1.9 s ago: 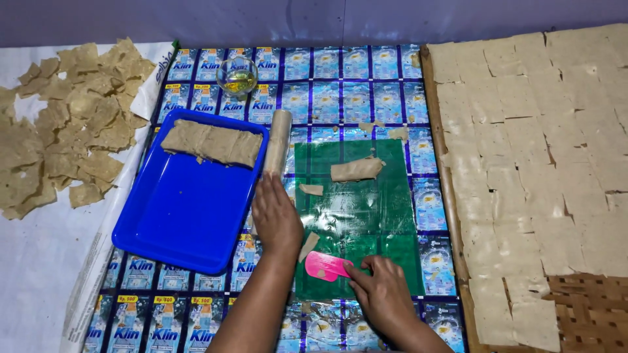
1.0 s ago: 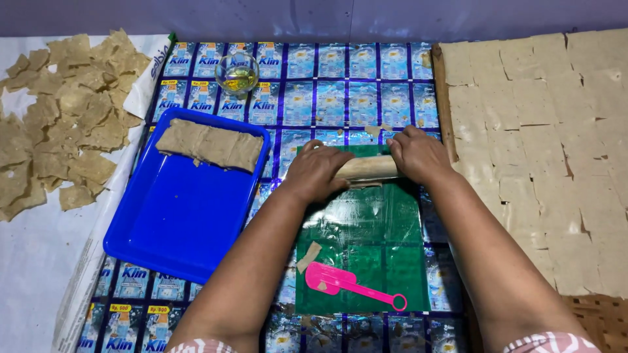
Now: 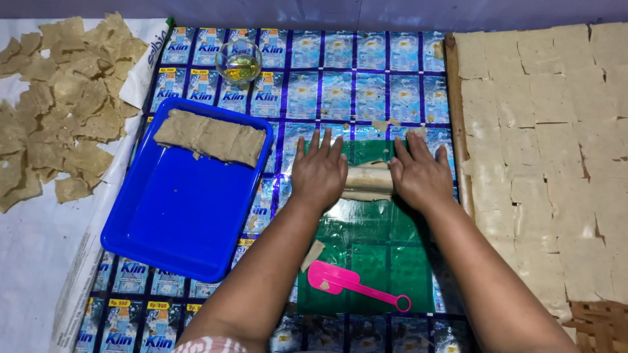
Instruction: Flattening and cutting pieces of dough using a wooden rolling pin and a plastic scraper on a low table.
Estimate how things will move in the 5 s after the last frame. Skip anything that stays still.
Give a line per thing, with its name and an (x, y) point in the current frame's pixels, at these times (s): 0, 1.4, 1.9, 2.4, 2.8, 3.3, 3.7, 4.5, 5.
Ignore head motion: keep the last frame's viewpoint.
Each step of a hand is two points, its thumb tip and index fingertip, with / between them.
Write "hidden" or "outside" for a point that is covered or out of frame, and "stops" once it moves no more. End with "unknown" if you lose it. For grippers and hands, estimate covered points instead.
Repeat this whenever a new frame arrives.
wooden rolling pin: (368, 179) (366, 192) (369, 212) (367, 188) (366, 210) (368, 230) (385, 230) (368, 215) (368, 237)
beige dough piece: (367, 188) (366, 184) (367, 187) (364, 203) (367, 196) (376, 205) (389, 201) (371, 197) (371, 207)
left hand: (344, 157)/(340, 136) (342, 180)/(332, 156) (340, 227)/(337, 197) (342, 167)/(331, 142) (343, 217)/(338, 190) (343, 227)/(343, 200) (376, 202)/(373, 176) (343, 204)/(338, 180) (338, 250)/(334, 221)
right hand: (393, 160)/(398, 135) (388, 177)/(403, 146) (395, 220)/(412, 187) (391, 158)/(398, 134) (393, 204)/(400, 174) (399, 256)/(401, 224) (403, 252)/(418, 226) (396, 194)/(403, 168) (394, 239)/(411, 207)

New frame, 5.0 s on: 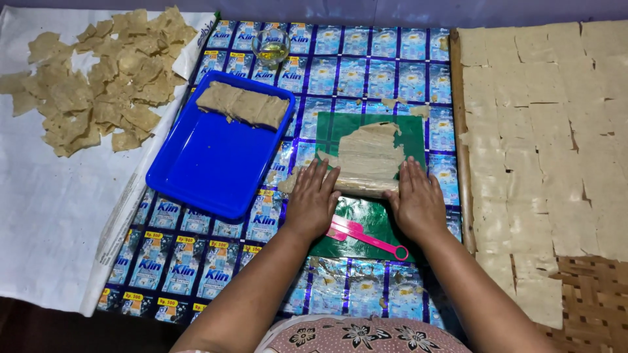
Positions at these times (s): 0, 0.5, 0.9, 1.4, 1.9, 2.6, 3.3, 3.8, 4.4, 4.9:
wooden rolling pin: (365, 185) (358, 203) (357, 206) (366, 157) (365, 165) (363, 172) (361, 183) (359, 193) (357, 158) (352, 169)
beige dough piece: (369, 160) (361, 166) (360, 172) (364, 181) (363, 185) (362, 184) (362, 170) (363, 178) (357, 180) (355, 182)
left hand: (338, 193)/(336, 167) (337, 211)/(338, 185) (332, 215)/(333, 187) (348, 146)/(342, 139) (339, 146)/(332, 130) (336, 149)/(335, 127) (335, 171)/(332, 149) (336, 186)/(330, 161) (335, 116)/(328, 98) (327, 134)/(321, 112)
right hand: (388, 190)/(405, 163) (378, 140)/(374, 130) (381, 171)/(379, 162) (397, 135)/(399, 120) (391, 143)/(404, 124) (390, 148)/(395, 127) (388, 173)/(401, 148) (385, 189)/(405, 160) (388, 117)/(394, 98) (385, 126)/(393, 111)

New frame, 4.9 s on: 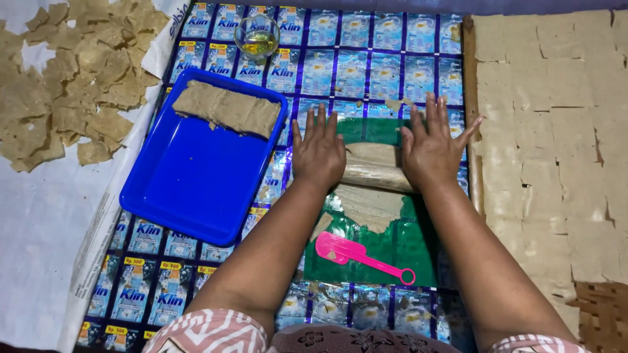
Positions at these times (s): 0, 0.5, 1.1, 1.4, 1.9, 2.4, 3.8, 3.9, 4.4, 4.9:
wooden rolling pin: (368, 176) (366, 213) (375, 197) (375, 166) (377, 149) (375, 187) (378, 168) (376, 163) (374, 175) (382, 153)
beige dough piece: (371, 190) (372, 183) (383, 181) (376, 187) (376, 183) (381, 177) (376, 198) stops
left hand: (340, 137)/(332, 110) (338, 218)/(333, 187) (356, 210)/(346, 175) (356, 144)/(344, 117) (350, 118)/(340, 87) (349, 196)/(344, 168) (359, 142)/(348, 113) (358, 128)/(346, 102) (352, 157)/(346, 126) (357, 110)/(340, 83)
right hand: (407, 128)/(416, 109) (403, 201)/(416, 169) (410, 203)/(439, 170) (412, 137)/(428, 115) (414, 106)/(426, 83) (413, 190)/(428, 160) (410, 138)/(425, 113) (412, 123)/(423, 99) (408, 162)/(418, 134) (431, 102)/(443, 76)

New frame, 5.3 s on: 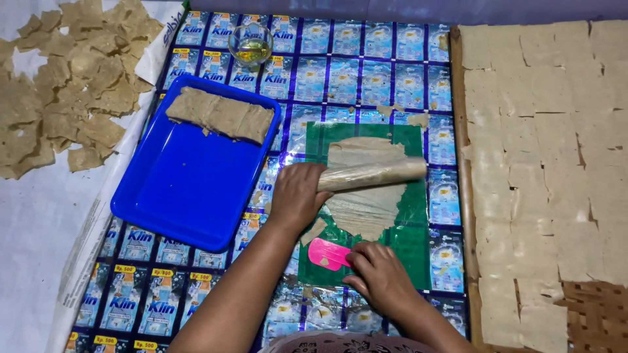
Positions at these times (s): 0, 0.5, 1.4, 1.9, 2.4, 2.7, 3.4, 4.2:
wooden rolling pin: (361, 176) (297, 175) (288, 187) (283, 188) (286, 182) (286, 180) (290, 176) (286, 179)
pink plastic scraper: (341, 258) (360, 278) (391, 254) (393, 237) (393, 214) (392, 199) (396, 158) (363, 234)
left hand: (332, 195)/(326, 167) (295, 221)/(272, 195) (291, 237)/(276, 209) (289, 240)/(272, 212) (291, 236)/(274, 207) stops
right hand: (346, 276)/(353, 258) (369, 304)/(371, 289) (389, 260)/(400, 260) (387, 246)/(400, 246) (388, 223)/(400, 222) (388, 208)/(399, 208) (393, 166)/(403, 166) (359, 247)/(370, 244)

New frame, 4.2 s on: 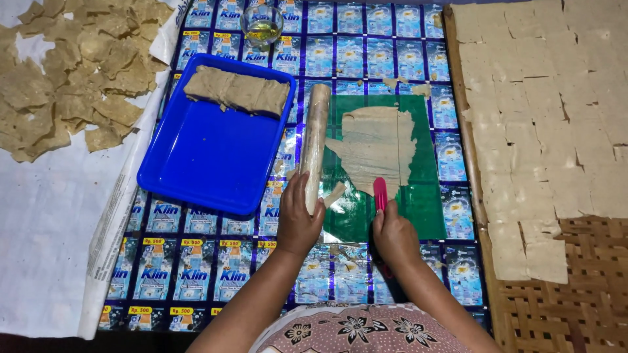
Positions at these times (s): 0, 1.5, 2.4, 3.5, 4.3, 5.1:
pink plastic scraper: (381, 201) (376, 143) (467, 145) (454, 131) (415, 128) (444, 177)
right hand: (378, 212)/(387, 209) (375, 152)/(383, 151) (462, 146)/(467, 145) (453, 133)/(454, 132) (410, 130)/(413, 129) (448, 181)/(446, 177)

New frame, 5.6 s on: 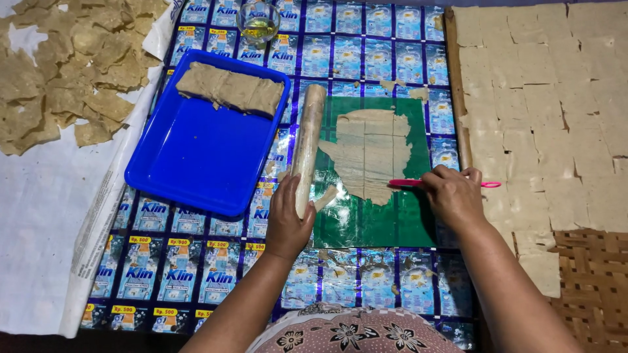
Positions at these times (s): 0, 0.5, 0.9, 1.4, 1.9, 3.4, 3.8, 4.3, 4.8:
pink plastic scraper: (426, 183) (394, 182) (404, 204) (346, 205) (420, 210) (406, 124) (403, 100) (421, 136) (399, 122)
small dough offcut: hidden (377, 194) (383, 193) (322, 200) (327, 199) (327, 199) (327, 199) hidden hidden
thin dough strip: hidden hidden hidden (403, 150) (403, 150) (415, 104) (420, 98) stops
left hand: (310, 203)/(296, 175) (309, 203)/(295, 175) (310, 203)/(295, 175) (311, 205)/(295, 176) (312, 204)/(298, 176) (313, 205)/(300, 178) (314, 206)/(300, 179) (337, 207)/(335, 180) (343, 205)/(345, 181)
right hand: (424, 187)/(424, 184) (394, 193)/(399, 191) (406, 209)/(412, 216) (360, 231)/(351, 205) (434, 231)/(417, 208) (408, 127)/(414, 128) (418, 115)/(410, 107) (425, 143)/(433, 148) (405, 129)/(411, 132)

